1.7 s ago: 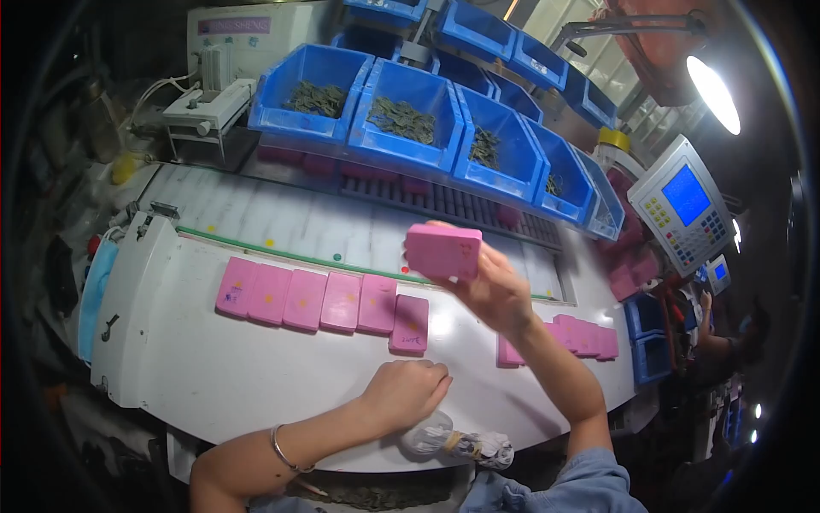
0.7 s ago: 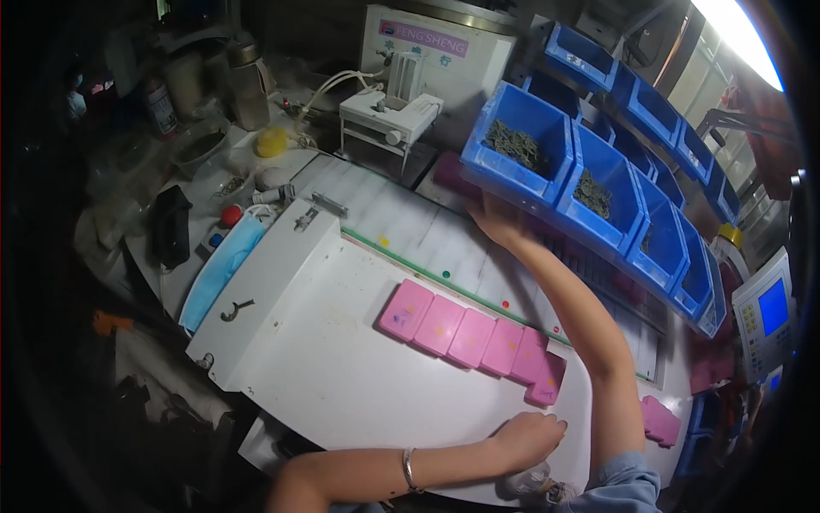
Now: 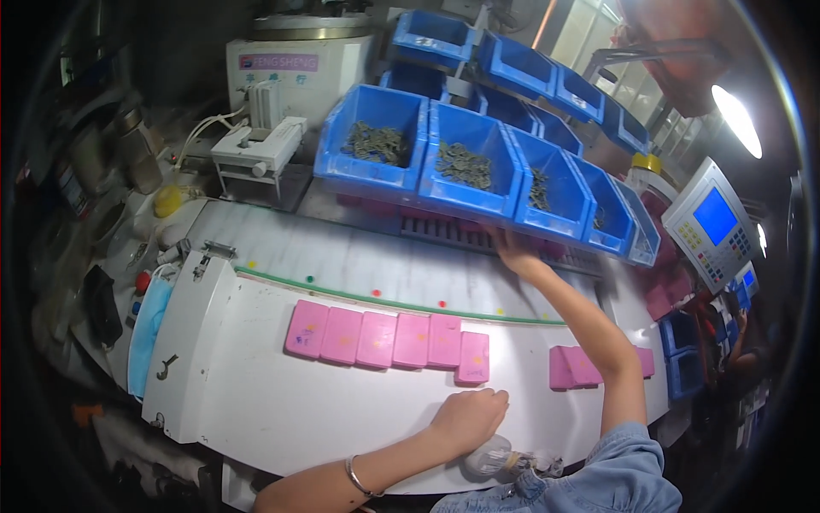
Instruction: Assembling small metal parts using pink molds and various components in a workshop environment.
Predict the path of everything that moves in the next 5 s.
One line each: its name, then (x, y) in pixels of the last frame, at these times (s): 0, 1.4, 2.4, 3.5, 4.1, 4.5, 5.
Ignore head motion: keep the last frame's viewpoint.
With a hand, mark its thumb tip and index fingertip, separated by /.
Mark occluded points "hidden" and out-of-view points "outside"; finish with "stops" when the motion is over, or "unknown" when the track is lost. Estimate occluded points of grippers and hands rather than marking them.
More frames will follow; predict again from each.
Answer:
pink rubber mold: (473, 358) (473, 358) (476, 449) (456, 455) (494, 502) outside outside
left hand: (502, 410)/(494, 410) (414, 212)/(398, 195) (475, 418)/(487, 406) (459, 458)/(479, 446) outside/(508, 495) outside/(485, 503) outside/(445, 493)
right hand: (482, 232)/(487, 216) (495, 235)/(508, 220) (476, 465)/(507, 418) (658, 274)/(660, 260) outside/(534, 502) outside outside

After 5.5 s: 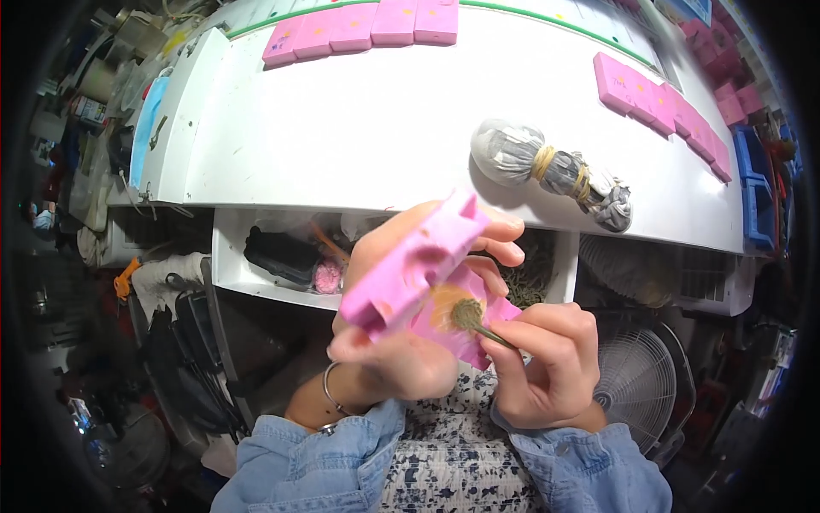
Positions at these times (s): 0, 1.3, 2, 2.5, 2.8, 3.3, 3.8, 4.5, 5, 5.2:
pink rubber mold: (429, 285) (467, 357) (444, 368) (442, 318) (449, 301) (435, 281) (473, 248) (434, 167) (449, 169) (461, 175)
green wax piece with stem: (473, 319) (499, 322) (476, 327) (479, 288) (486, 275) (522, 251) hidden hidden hidden hidden
tied gray cloth powder pouch: (546, 168) (546, 168) (546, 168) (546, 168) (546, 168) (546, 168) (546, 168) (511, 163) (521, 108) (515, 109)
left hand: (282, 356)/(465, 187) (514, 339)/(511, 323) (493, 355)/(493, 337) (488, 301)/(487, 286) (495, 283)/(494, 270) (451, 272)/(460, 210) (363, 217)/(473, 164) (388, 105)/(451, 109) (421, 94)/(471, 105) (432, 87)/(483, 101)
right hand: (479, 342)/(504, 320) (522, 343)/(525, 333) (515, 343)/(508, 376) (525, 290)/(544, 327) (525, 292)/(540, 318) (539, 277)/(540, 253) (527, 220)/(499, 210) (557, 211)/(522, 127) (550, 144)/(526, 81) (537, 143)/(511, 86)

